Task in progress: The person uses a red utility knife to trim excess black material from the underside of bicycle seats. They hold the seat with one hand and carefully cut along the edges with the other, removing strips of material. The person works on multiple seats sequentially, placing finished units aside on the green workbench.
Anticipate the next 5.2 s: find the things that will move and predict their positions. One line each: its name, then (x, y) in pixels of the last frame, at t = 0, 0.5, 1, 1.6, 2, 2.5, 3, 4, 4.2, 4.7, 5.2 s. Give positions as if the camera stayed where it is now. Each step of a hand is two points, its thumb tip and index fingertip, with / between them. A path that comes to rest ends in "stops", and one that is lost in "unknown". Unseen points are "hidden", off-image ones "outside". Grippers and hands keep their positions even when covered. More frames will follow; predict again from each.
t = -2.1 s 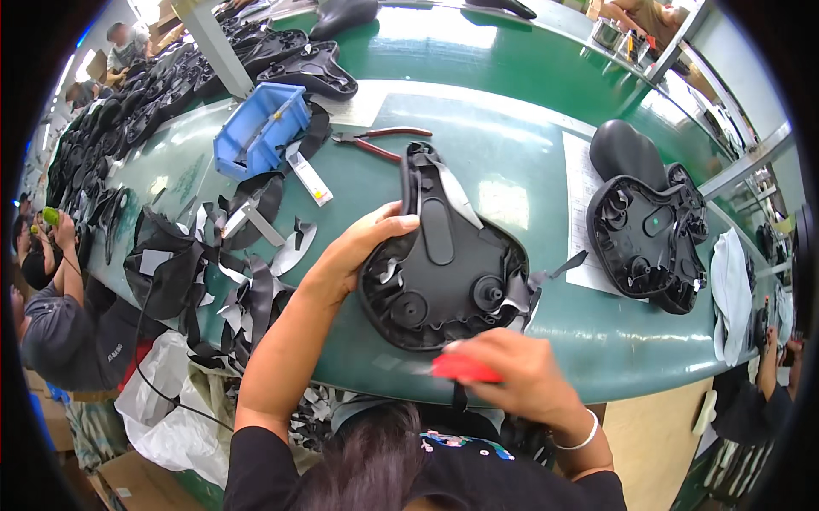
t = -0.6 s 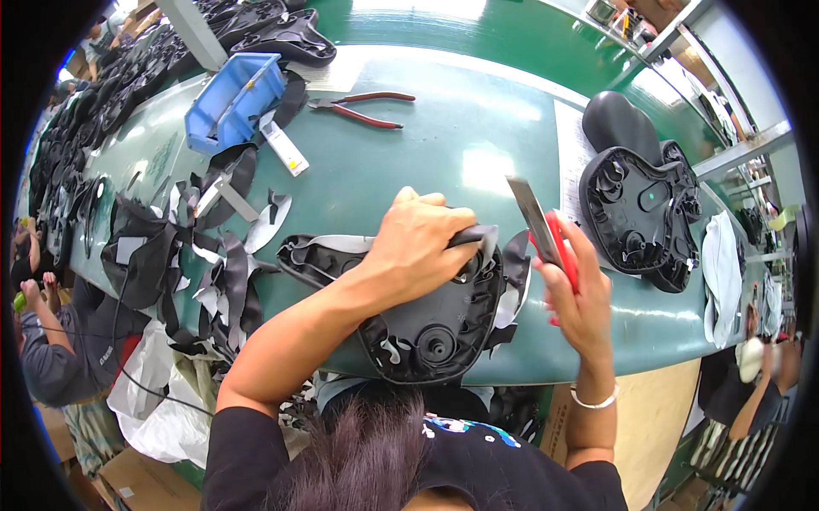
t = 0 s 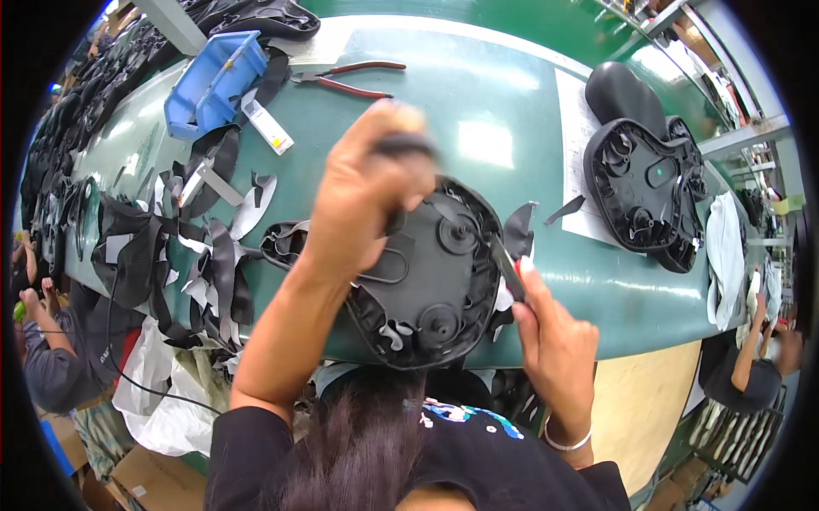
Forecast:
red utility knife: (512, 277) (524, 216) (540, 307) (530, 377) (540, 223) (512, 287) (590, 322) (527, 338) (574, 355) (690, 257) (561, 227)
black bicycle seat: (416, 271) (427, 250) (419, 311) (481, 330) (425, 282) (424, 253) (438, 255) (432, 276) (449, 282) (463, 29) outside
black bicycle seat with green sticker: (642, 185) (642, 185) (642, 185) (642, 185) (642, 185) (642, 185) (642, 185) (642, 185) (642, 185) (644, 188) (430, 238)
black and white trim strip: (403, 151) (372, 170) (124, 152) (446, 171) (364, 242) (410, 184) (322, 160) stops
left hand: (458, 183)/(451, 180) (368, 117)/(406, 144) (233, 220)/(255, 238) outside/(405, 13) (359, 173)/(342, 143) (428, 246)/(406, 255) (450, 315)/(471, 286) (479, 304)/(482, 296) (469, 224)/(460, 222) (416, 81)/(420, 111) (437, 147)/(435, 153)
right hand: (517, 311)/(526, 263) (546, 251)/(526, 209) (563, 336)/(553, 292) (523, 402)/(539, 360) (505, 254)/(555, 202) (525, 317)/(523, 268) (576, 352)/(600, 309) (547, 355)/(527, 331) (575, 361)/(574, 331) (673, 246)/(683, 239) (547, 252)/(560, 217)

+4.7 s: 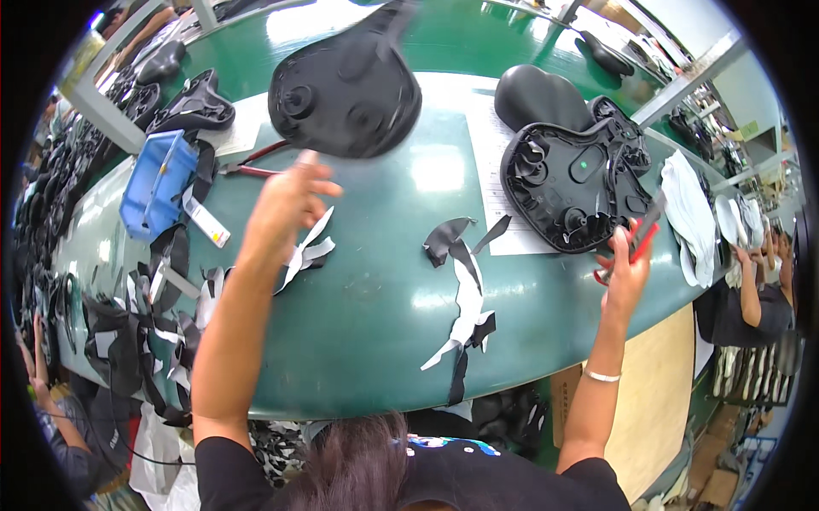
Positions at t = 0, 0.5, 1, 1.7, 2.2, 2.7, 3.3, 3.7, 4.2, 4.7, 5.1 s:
red utility knife: (640, 235) (480, 255) (438, 332) (432, 267) (436, 333) (431, 328) (462, 327) (440, 300) (510, 364) (577, 168) (485, 279)
black bicycle seat: (346, 92) (232, 69) stops
black bicycle seat with green sticker: (573, 183) (367, 294) (339, 311) (356, 345) (355, 347) (355, 296) (391, 347) (398, 341) (380, 344) (343, 49) (343, 49)
black bicycle seat with green sticker: (541, 98) (541, 98) (541, 98) (541, 98) (541, 98) (541, 98) (541, 98) (541, 98) (541, 98) (540, 101) (411, 187)
black and white trim strip: hidden hidden hidden (367, 320) (292, 274) (307, 228) (165, 323) (291, 257) (285, 255) (312, 257) (378, 333)
left hand: (314, 157)/(329, 180) (341, 215)/(349, 217) (274, 249)/(276, 242) (357, 321)/(339, 281) (288, 239)/(318, 265) (286, 185)/(286, 210) (173, 279)/(200, 270) (355, 222)/(356, 234) (263, 260)/(263, 249) (412, 258)/(428, 238) (423, 231)/(420, 168)
right hand: (617, 231)/(628, 220) (471, 283)/(477, 246) (447, 362)/(439, 318) (419, 303)/(431, 245) (452, 362)/(440, 315) (450, 346)/(434, 299) (493, 351)/(464, 315) (472, 327)/(439, 285) (490, 384)/(500, 337) (570, 158)/(575, 142) (465, 328)/(449, 246)

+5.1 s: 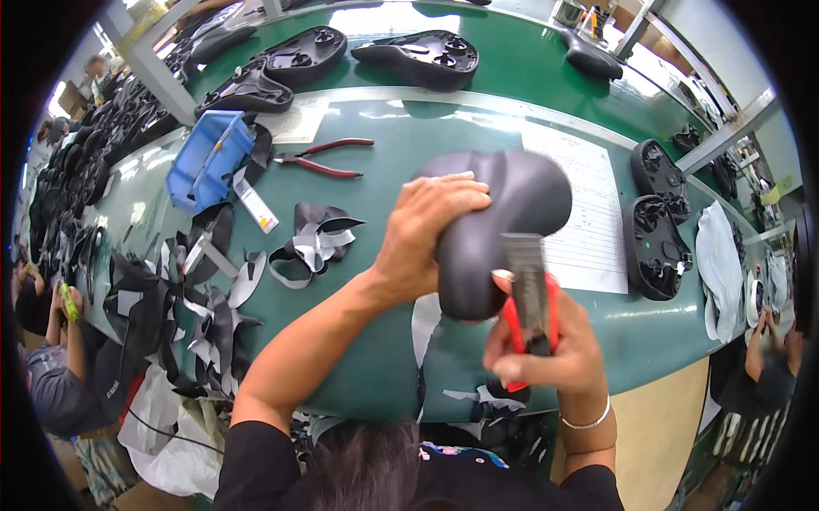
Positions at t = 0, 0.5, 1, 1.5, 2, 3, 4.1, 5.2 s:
red utility knife: (530, 310) (515, 301) (467, 313) (470, 242) (504, 303) (452, 348) (509, 310) (550, 169)
black bicycle seat with green sticker: (493, 220) (353, 290) (359, 290) (356, 337) (370, 348) (366, 318) (413, 347) (402, 304)
thin black and white trim strip: hidden hidden hidden (447, 275) (418, 296) (389, 215) (394, 160) (394, 160)
left hand: (476, 255)/(484, 195) (315, 206)/(328, 212) (325, 214)/(332, 213) (291, 295)/(284, 271) (418, 310)/(397, 309) (354, 178)/(349, 209) (364, 387)/(358, 362) (367, 360)/(358, 307)
right hand: (504, 354)/(501, 274) (518, 315)/(518, 275) (482, 341)/(469, 297) (445, 275)/(459, 211) (499, 330)/(497, 277) (459, 374)/(464, 324) (520, 330)/(499, 286) (523, 212)/(547, 171)

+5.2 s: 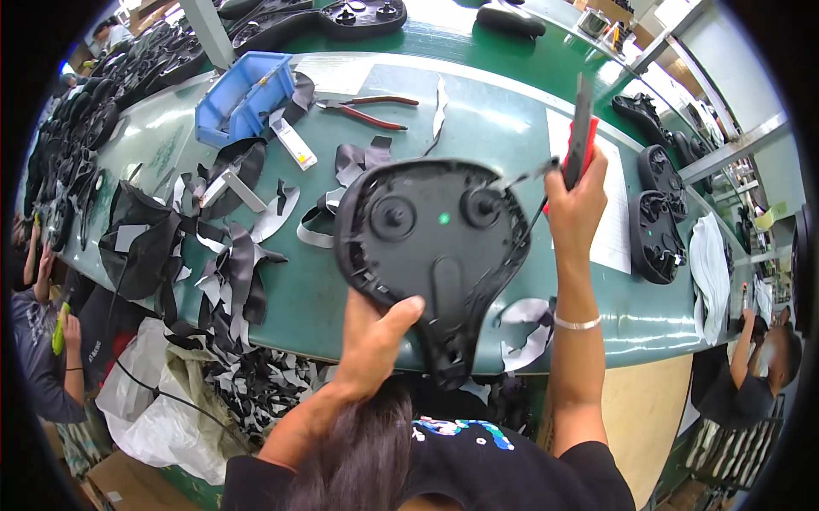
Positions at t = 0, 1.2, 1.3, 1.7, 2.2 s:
red utility knife: (578, 143) (529, 292) (520, 288) (518, 281) (536, 276)
black bicycle seat with green sticker: (435, 249) (470, 271) (468, 277) (471, 261) (471, 248)
short black trim strip: (535, 175) (448, 198) (444, 221) (494, 354) (388, 236)
left hand: (407, 293)/(397, 244) (471, 210)/(470, 230) (484, 256)/(470, 268) (522, 360)/(495, 355) (421, 225)/(407, 204)
right hand: (553, 175)/(574, 145) (521, 321)/(543, 272) (517, 322)/(536, 276) (511, 309)/(530, 263) (520, 294)/(538, 265)

